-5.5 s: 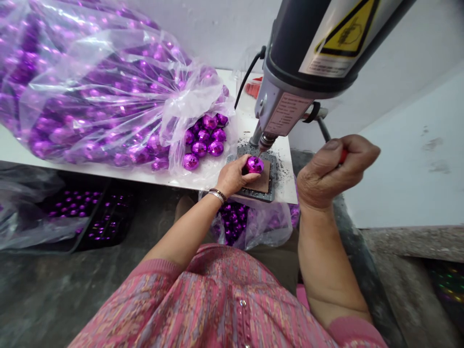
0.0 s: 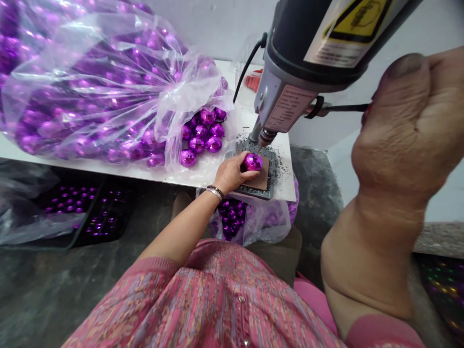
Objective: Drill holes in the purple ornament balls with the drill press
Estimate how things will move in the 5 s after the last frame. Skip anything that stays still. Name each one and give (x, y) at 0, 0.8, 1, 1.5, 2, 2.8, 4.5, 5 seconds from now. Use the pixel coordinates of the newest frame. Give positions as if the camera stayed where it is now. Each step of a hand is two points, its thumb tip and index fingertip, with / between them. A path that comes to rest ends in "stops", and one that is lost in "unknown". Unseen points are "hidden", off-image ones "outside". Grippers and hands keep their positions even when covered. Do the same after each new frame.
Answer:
drill press feed lever with red knob: (377, 109) (374, 133) (365, 139) (358, 144) (347, 152) (403, 73) hidden (417, 24)
purple ornament ball: (188, 158) (188, 158) (188, 158) (188, 158) (188, 158) (188, 158) (189, 157) (198, 163)
left hand: (257, 172)/(251, 156) (257, 172)/(252, 158) (257, 172)/(251, 158) (257, 172)/(251, 157) (257, 172)/(251, 157) (253, 176)/(250, 161) (195, 163)/(187, 149) unknown
right hand: (417, 49)/(376, 89) (364, 117)/(356, 122) (355, 124)/(350, 128) (348, 132)/(345, 133) (339, 142)/(337, 139) (433, 16)/(418, 57) unknown

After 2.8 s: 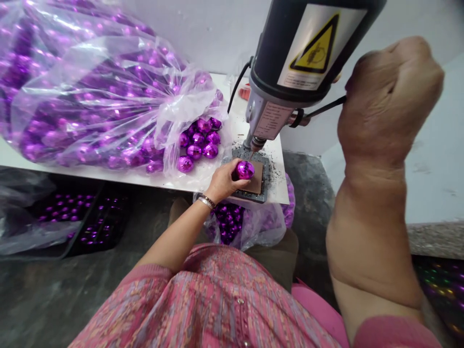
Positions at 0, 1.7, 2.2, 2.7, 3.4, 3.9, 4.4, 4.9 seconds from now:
drill press feed lever with red knob: (362, 92) hidden (369, 54) stops
purple ornament ball: (185, 164) (187, 163) (196, 169) (207, 175) (207, 179) (207, 179) (219, 182) (244, 191)
left hand: (248, 180)/(245, 166) (193, 169)/(185, 155) unknown

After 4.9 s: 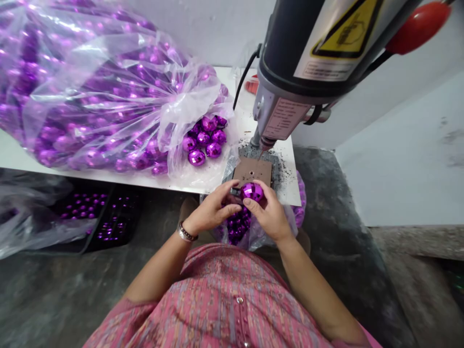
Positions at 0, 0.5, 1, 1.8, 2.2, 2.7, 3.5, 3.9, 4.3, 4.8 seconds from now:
drill press feed lever with red knob: (419, 28) (419, 28) (419, 28) (419, 28) (419, 28) (419, 28) (401, 89) (393, 116) (371, 142) (361, 151)
purple ornament ball: (252, 194) (242, 169) (248, 165) (254, 167) stops
left hand: (242, 206)/(243, 183) (248, 175)/(246, 168) (254, 169)/(251, 163) (255, 178)/(253, 158) (257, 181)/(256, 157) (258, 177)/(255, 160) stops
right hand: (243, 199)/(250, 181) (267, 185)/(263, 179) (291, 190)/(282, 191) (272, 182)/(267, 178) (252, 170)/(258, 160) unknown

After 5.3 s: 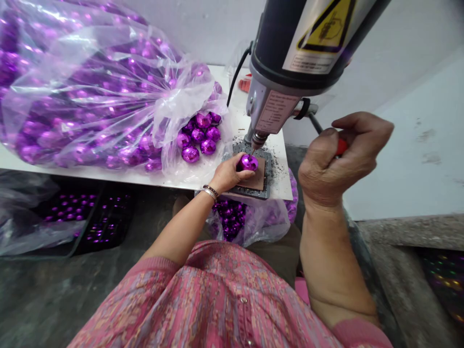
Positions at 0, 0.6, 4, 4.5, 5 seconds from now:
drill press feed lever with red knob: (339, 146) (312, 161) (376, 28) (375, 35) (373, 43)
purple ornament ball: (183, 140) (183, 140) (239, 160) (247, 162) (250, 162)
left hand: (252, 173)/(249, 158) (253, 173)/(249, 158) (245, 163)/(240, 156) (248, 170)/(245, 153) (252, 172)/(250, 160)
right hand: (331, 134)/(331, 125) (310, 153)/(308, 143) outside/(403, 6) unknown

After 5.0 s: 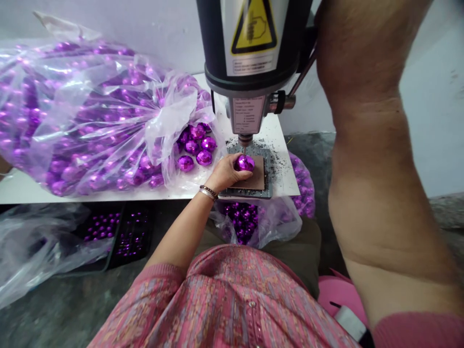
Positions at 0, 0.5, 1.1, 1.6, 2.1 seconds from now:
drill press feed lever with red knob: (337, 19) (339, 104) (321, 135) (317, 141) (326, 130)
right hand: outside (319, 87)/(313, 100) (306, 126)/(305, 124) (304, 133)/(304, 132) (317, 119)/(308, 119)

